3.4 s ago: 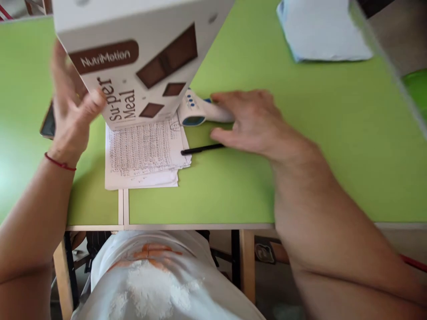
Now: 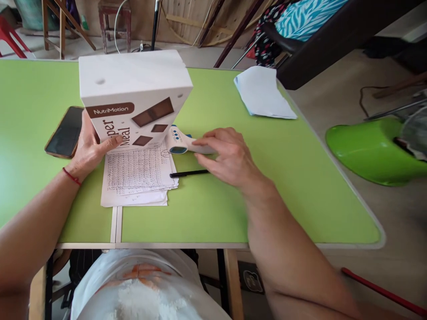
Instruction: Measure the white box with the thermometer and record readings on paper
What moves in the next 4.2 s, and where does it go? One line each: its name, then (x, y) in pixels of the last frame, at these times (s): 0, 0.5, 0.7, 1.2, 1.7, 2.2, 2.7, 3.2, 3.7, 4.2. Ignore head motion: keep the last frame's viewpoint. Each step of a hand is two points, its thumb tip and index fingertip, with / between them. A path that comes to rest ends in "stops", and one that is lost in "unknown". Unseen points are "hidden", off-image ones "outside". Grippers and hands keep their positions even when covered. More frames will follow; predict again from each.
black pen: (191, 173) (222, 148) (235, 158) (211, 164) (207, 168) (208, 169) (209, 168) (211, 168) (211, 168) (214, 167)
right hand: (196, 154)/(190, 147) (208, 162)/(209, 162) (206, 157)/(203, 154) (177, 164)/(180, 162) (174, 164)/(178, 168) (174, 165)/(178, 169) (175, 164)/(179, 169) (176, 165)/(179, 169) (177, 164)/(180, 169) (179, 163)/(182, 168)

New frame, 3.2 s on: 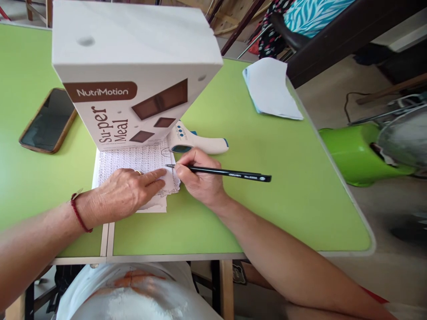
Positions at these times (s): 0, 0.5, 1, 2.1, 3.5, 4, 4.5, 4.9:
white NutriMotion box: (135, 76) (135, 76) (135, 76) (135, 76) (134, 88) (144, 101) (153, 113) (160, 123)
white and blue infrared thermometer: (193, 140) (193, 140) (193, 140) (193, 140) (185, 135) (236, 178) (226, 170) (226, 168)
black pen: (219, 172) (218, 172) (222, 171) (221, 171) (191, 186) stops
left hand: (142, 186)/(157, 184) (142, 186)/(157, 184) (141, 186)/(156, 184) (143, 185)/(157, 184) (122, 138)/(98, 100) unknown
right hand: (177, 166)/(181, 171) (178, 165)/(182, 171) (180, 164)/(184, 170) (181, 165)/(185, 170) (192, 146)/(192, 125) (210, 207)/(192, 183) (190, 197)/(186, 181) (192, 197)/(183, 179)

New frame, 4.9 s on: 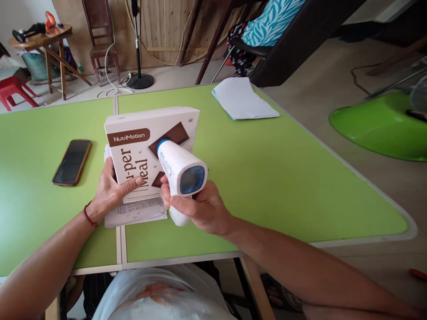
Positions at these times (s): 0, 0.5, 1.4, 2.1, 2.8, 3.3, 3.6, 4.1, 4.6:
white NutriMotion box: (150, 151) (152, 151) (122, 130) stops
white and blue infrared thermometer: (181, 176) (181, 176) (176, 151) (177, 157) stops
black pen: (188, 194) (188, 194) (188, 194) (188, 194) (238, 154) (202, 172) (199, 176) stops
left hand: (143, 177)/(127, 159) (144, 178)/(128, 158) (120, 164)/(102, 142) unknown
right hand: (169, 199)/(167, 188) (170, 198)/(168, 193) (180, 159)/(176, 142) (196, 173)/(187, 175) (203, 165)/(206, 167) (170, 179)/(174, 179) (169, 180)/(173, 182) stops

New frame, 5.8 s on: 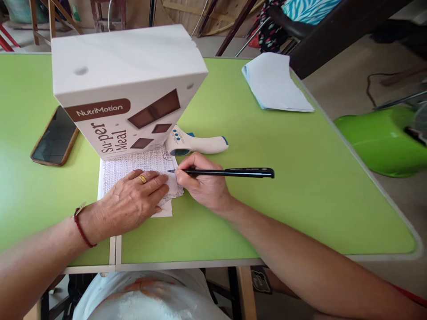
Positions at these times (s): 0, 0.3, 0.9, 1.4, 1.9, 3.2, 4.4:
white NutriMotion box: (128, 92) (128, 92) (128, 92) (128, 92) (128, 92) (131, 104) (155, 131)
white and blue infrared thermometer: (192, 142) (192, 142) (192, 142) (192, 142) (192, 142) (197, 128) (208, 173)
black pen: (222, 172) (223, 172) (223, 170) (223, 170) (196, 186) (201, 195) (201, 195)
left hand: (161, 205)/(165, 191) (160, 205)/(165, 192) (160, 205)/(165, 191) (160, 204)/(165, 191) (162, 194)/(157, 189) (122, 149)/(97, 115) (144, 165)/(127, 133)
right hand: (178, 171)/(184, 175) (179, 172)/(184, 176) (181, 171)/(185, 175) (181, 171)/(186, 176) (203, 163)/(196, 166) (200, 147)/(209, 118) (188, 215)/(179, 191)

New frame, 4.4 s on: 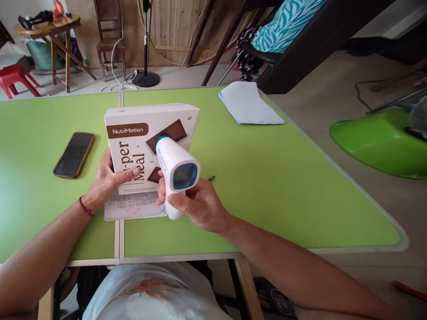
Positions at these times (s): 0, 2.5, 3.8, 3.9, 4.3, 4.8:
white NutriMotion box: (148, 148) (125, 128) stops
white and blue infrared thermometer: (176, 172) (178, 158) stops
black pen: (211, 179) (211, 179) (231, 166) (213, 170) (198, 177) (193, 180)
left hand: (141, 172)/(128, 150) (102, 154)/(77, 123) (156, 206)/(166, 198) stops
right hand: (167, 200)/(165, 188) (205, 184)/(197, 186) (193, 180)/(198, 180) (183, 178)/(188, 178) (173, 180)/(177, 182) (171, 181)/(175, 185)

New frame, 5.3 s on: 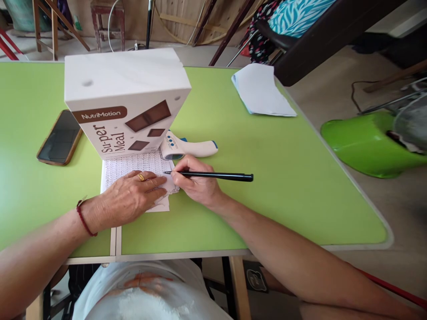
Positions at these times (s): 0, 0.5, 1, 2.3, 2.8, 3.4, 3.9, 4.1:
black pen: (209, 175) (210, 174) (212, 174) (212, 173) (213, 173) (229, 182) (175, 178) (172, 180)
left hand: (154, 198)/(163, 193) (155, 199)/(164, 192) (156, 199)/(164, 192) (155, 197)/(164, 191) (155, 198)/(164, 192) (156, 199)/(164, 193) (114, 154)/(104, 157) (92, 129)/(54, 107)
right hand: (174, 173)/(179, 178) (175, 173)/(180, 177) (175, 173)/(181, 177) (177, 172)/(182, 176) (178, 171)/(183, 176) (192, 167)/(190, 168) (198, 175)/(194, 178) (193, 172)/(188, 173)

